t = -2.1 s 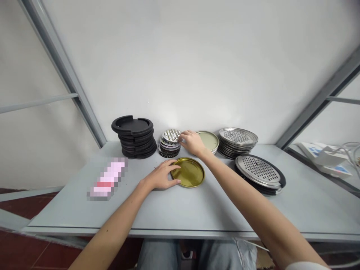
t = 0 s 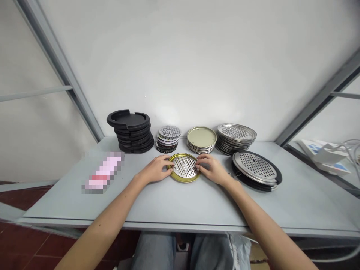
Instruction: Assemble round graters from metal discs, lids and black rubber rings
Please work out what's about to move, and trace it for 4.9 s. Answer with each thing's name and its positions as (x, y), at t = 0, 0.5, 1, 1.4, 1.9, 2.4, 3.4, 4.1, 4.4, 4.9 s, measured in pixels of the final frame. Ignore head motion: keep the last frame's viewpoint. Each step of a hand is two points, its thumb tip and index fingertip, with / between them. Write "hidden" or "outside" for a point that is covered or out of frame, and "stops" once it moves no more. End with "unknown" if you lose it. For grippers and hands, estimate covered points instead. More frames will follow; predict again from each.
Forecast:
gold round tin base: (184, 168) (184, 168) (187, 171) (187, 173) (188, 173) (188, 174) (188, 173) (193, 176) stops
small spiked metal disc: (184, 167) (185, 168) (188, 170) (188, 172) (188, 172) (187, 173) (188, 173) (193, 176) stops
left hand: (172, 170)/(176, 165) (173, 171)/(176, 167) (173, 172)/(179, 162) (173, 173)/(179, 161) (174, 174)/(179, 164) (176, 178)/(179, 166) (176, 178)/(178, 167) (180, 182)/(180, 174) (179, 188)/(181, 172) (180, 190)/(182, 167)
right hand: (197, 165)/(195, 165) (197, 164)/(195, 163) (199, 164)/(198, 166) (200, 168)/(199, 170) (200, 166)/(196, 167) (199, 169)/(195, 171) (200, 169)/(197, 173) (203, 167)/(200, 169) stops

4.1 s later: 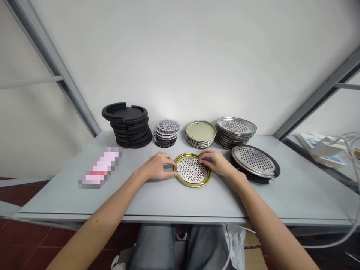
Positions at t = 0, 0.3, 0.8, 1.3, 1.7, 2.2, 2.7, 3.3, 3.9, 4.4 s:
left hand: (179, 175)/(178, 168) (178, 182)/(179, 166) (179, 184)/(181, 161) unknown
right hand: (201, 161)/(199, 163) (201, 161)/(199, 164) (200, 161)/(200, 166) (199, 161)/(199, 164) (199, 158)/(198, 159) (195, 162)/(192, 159) (195, 159)/(193, 160) (195, 159)/(190, 158) (196, 156)/(191, 161) (197, 156)/(193, 160)

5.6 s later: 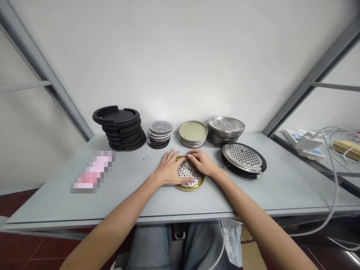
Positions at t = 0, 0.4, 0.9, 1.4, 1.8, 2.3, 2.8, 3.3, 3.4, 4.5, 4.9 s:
left hand: (192, 183)/(186, 158) (186, 192)/(186, 158) (187, 193)/(186, 157) (187, 193)/(185, 158) (186, 193)/(185, 159) (186, 192)/(184, 158) (186, 192)/(185, 158) (187, 192)/(184, 155) (187, 191)/(184, 155) (187, 191)/(184, 155) (185, 188)/(181, 153)
right hand: (188, 156)/(186, 161) (188, 154)/(187, 161) (187, 157)/(183, 161) (187, 158)/(183, 161) (187, 160)/(182, 162) (186, 162)/(182, 162) (186, 162)/(182, 161) (188, 159)/(182, 160) (187, 159)/(183, 161) (189, 157)/(184, 160) (190, 156)/(186, 153)

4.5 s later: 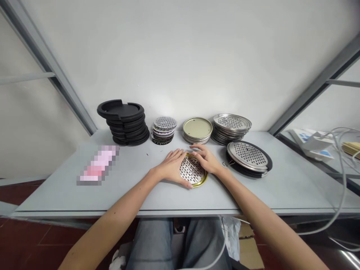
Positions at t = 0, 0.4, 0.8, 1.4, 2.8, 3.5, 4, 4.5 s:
gold round tin base: (191, 170) (189, 166) (189, 164) (189, 166) (188, 164) (187, 164) (183, 162) (182, 161)
small spiked metal disc: (191, 170) (189, 166) (189, 164) (189, 166) (188, 163) (187, 164) (183, 162) (182, 160)
left hand: (190, 187)/(188, 151) (189, 183)/(185, 149) (189, 165)/(185, 150) (190, 157)/(192, 158) (187, 177)/(186, 150) (183, 182)/(184, 148) (174, 177)/(177, 148) (180, 175)/(177, 147)
right hand: (193, 153)/(188, 156) (194, 152)/(190, 149) (202, 148)/(197, 144) (199, 151)/(192, 139) (193, 153)/(189, 149) (194, 150)/(187, 152) (194, 150)/(188, 154) (193, 152)/(189, 150)

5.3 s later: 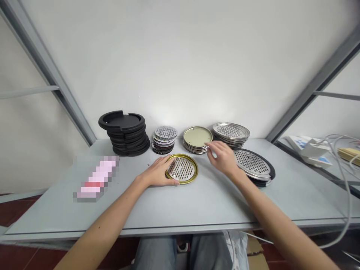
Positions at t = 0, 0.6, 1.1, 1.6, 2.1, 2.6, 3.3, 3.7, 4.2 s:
large perforated silver lid: (231, 130) (229, 129) (207, 126) (189, 151) (187, 156) (183, 159) (182, 163) stops
left hand: (178, 185)/(177, 157) (182, 184)/(177, 156) (180, 168)/(167, 143) (179, 172)/(168, 144) (181, 174)/(172, 145) (177, 177)/(171, 150) (176, 179)/(170, 154) stops
right hand: (208, 150)/(204, 144) (233, 132)/(229, 132) (218, 131)/(216, 129) (202, 143)/(198, 142) (198, 145)/(195, 142) (193, 151)/(190, 147) (190, 157)/(188, 158) (190, 157)/(189, 159) (189, 158)/(190, 161)

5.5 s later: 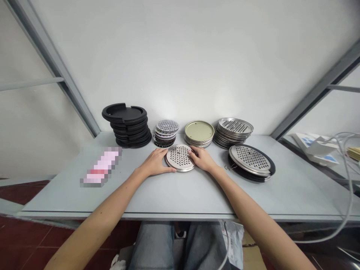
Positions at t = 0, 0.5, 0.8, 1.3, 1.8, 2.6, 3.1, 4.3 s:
large perforated silver lid: (181, 157) (181, 158) (181, 158) (180, 158) (181, 154) (181, 148) (181, 147) (182, 152)
left hand: (176, 172)/(173, 149) (176, 171)/(174, 148) (177, 171)/(175, 149) (178, 172)/(175, 151) (179, 167)/(175, 153) (171, 155)/(171, 147) stops
right hand: (189, 151)/(189, 154) (186, 154)/(184, 145) (183, 157)/(181, 147) (182, 157)/(180, 149) (187, 152)/(181, 150) (189, 153)/(188, 145) (187, 153)/(191, 138) (183, 157)/(180, 152)

